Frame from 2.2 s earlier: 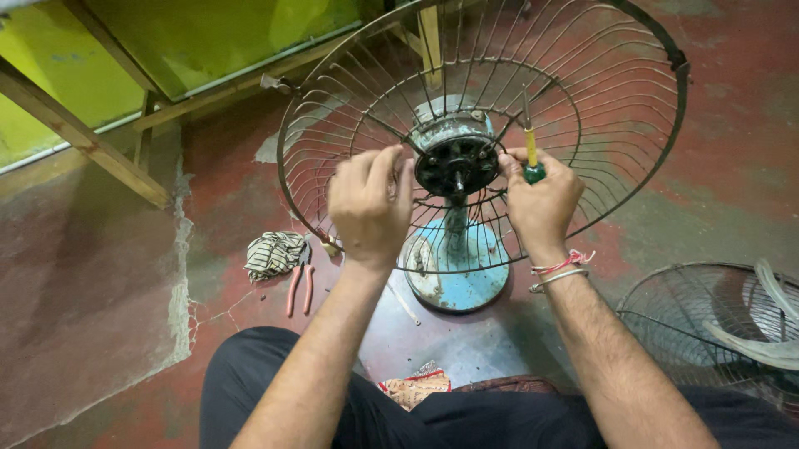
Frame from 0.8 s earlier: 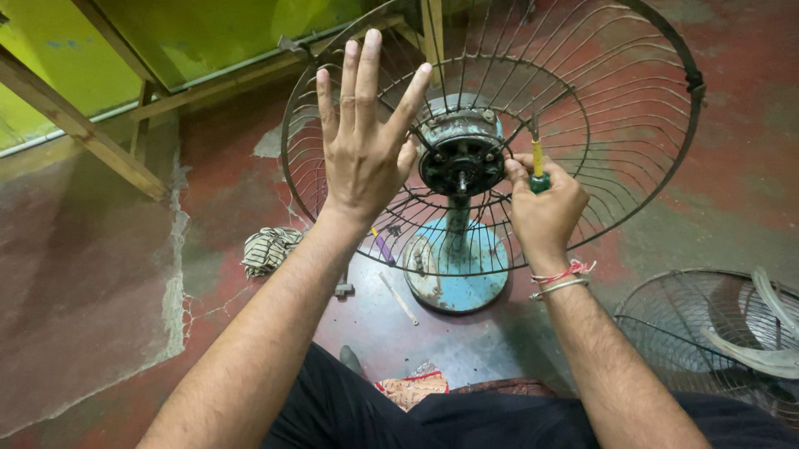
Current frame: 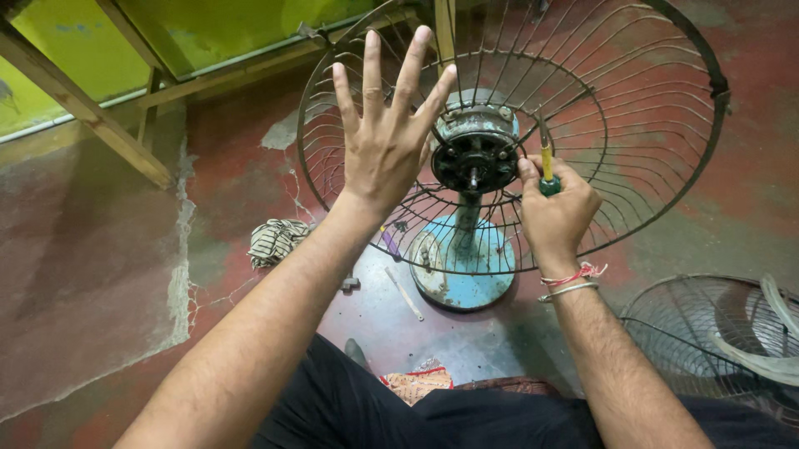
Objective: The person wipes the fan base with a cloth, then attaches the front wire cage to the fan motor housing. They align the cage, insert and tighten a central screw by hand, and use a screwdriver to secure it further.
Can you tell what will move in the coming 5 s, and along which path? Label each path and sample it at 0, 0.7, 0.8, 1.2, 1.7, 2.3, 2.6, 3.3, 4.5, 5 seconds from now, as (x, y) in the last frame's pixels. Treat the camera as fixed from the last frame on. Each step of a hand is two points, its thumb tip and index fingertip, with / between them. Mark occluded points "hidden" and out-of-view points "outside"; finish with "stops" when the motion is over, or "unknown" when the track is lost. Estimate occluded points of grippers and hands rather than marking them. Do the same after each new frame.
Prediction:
green and yellow screwdriver: (547, 161) (544, 165) (548, 161) (554, 159) (553, 159) (553, 159) (547, 159) (521, 178) (481, 208) (486, 204)
round wire fan cage: (506, 128) (503, 132) (506, 129) (504, 129) (507, 128) (502, 131) (500, 128) (486, 137) stops
fan motor on blue base: (468, 212) (468, 212) (468, 212) (468, 212) (474, 209) (472, 206) (468, 205) (438, 215) (442, 216) (444, 221)
left hand: (407, 107)/(447, 75) (421, 97)/(443, 71) (419, 97)/(436, 70) (451, 181)/(429, 147) (485, 213)/(429, 137) (480, 195)/(421, 137) (478, 189)/(421, 132) (407, 136)/(396, 139) (424, 132)/(417, 157) (422, 133)/(412, 161)
right hand: (525, 160)/(530, 160) (523, 162)/(530, 161) (525, 162)/(528, 163) (527, 160)/(531, 162) (526, 162)/(529, 167) (522, 163)/(527, 168) (520, 168)/(528, 169) (487, 191)/(511, 194) (493, 237)/(498, 223) (507, 213)/(507, 231)

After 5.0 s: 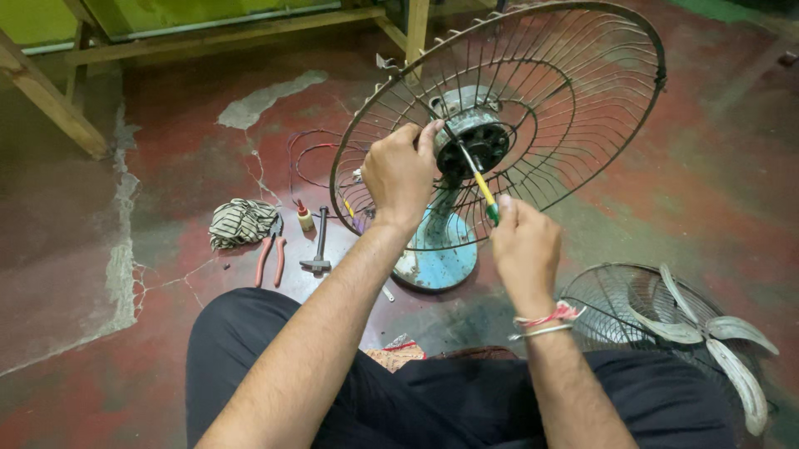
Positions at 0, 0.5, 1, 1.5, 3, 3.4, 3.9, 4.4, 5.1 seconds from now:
right hand: (501, 195)/(497, 212) (485, 203)/(502, 214) (486, 202)/(501, 206) (481, 199)/(500, 195) (480, 203)/(504, 198) (474, 198)/(505, 207) (476, 194)/(493, 213) (476, 205)/(500, 200) (477, 203)/(498, 194)

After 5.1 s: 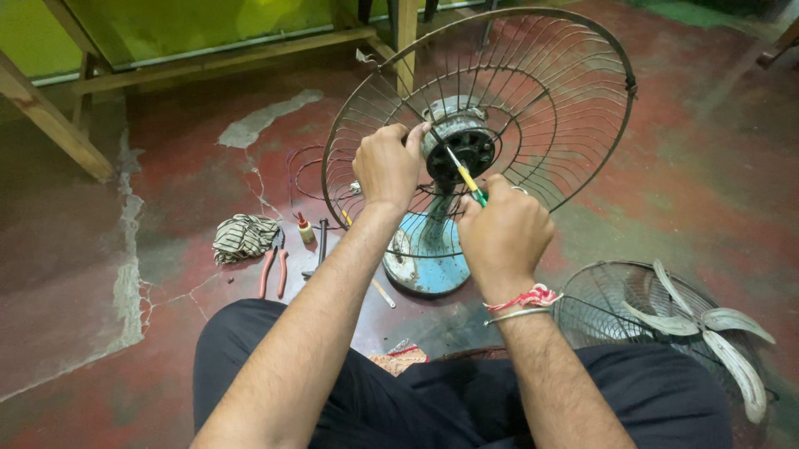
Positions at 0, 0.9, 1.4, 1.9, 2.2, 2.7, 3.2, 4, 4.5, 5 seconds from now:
green and yellow screwdriver: (468, 178) (463, 182) (490, 169) (468, 183) (467, 183) (465, 184) stops
right hand: (464, 200)/(484, 190) (466, 191)/(474, 203) (490, 184)/(500, 182) (473, 209)/(479, 188) (473, 208)/(477, 187) (469, 205)/(472, 184) (467, 202)/(469, 187) (472, 199)/(460, 196) (468, 195)/(460, 187) (464, 204)/(468, 185)

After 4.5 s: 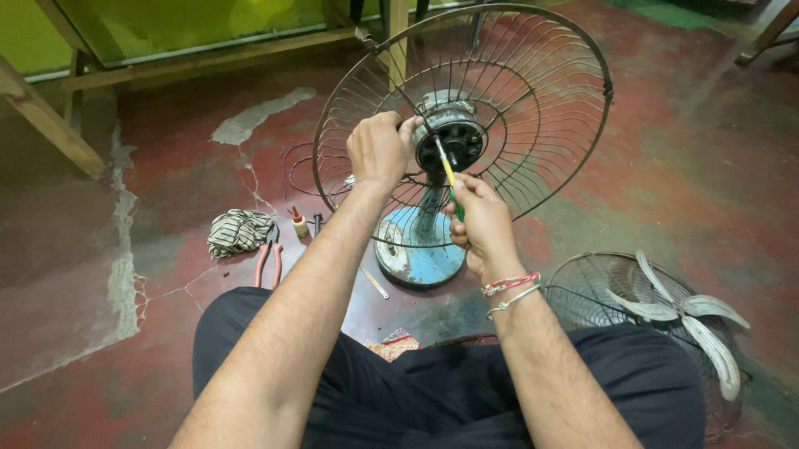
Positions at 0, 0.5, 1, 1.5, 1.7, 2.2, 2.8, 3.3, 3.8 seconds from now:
right hand: (458, 185)/(450, 178) (453, 193)/(458, 176) (454, 194)/(458, 178) (450, 190)/(448, 184) (450, 193)/(451, 182) (452, 190)/(453, 180) (463, 184)/(442, 181) (453, 187)/(450, 189) (458, 185)/(446, 195)

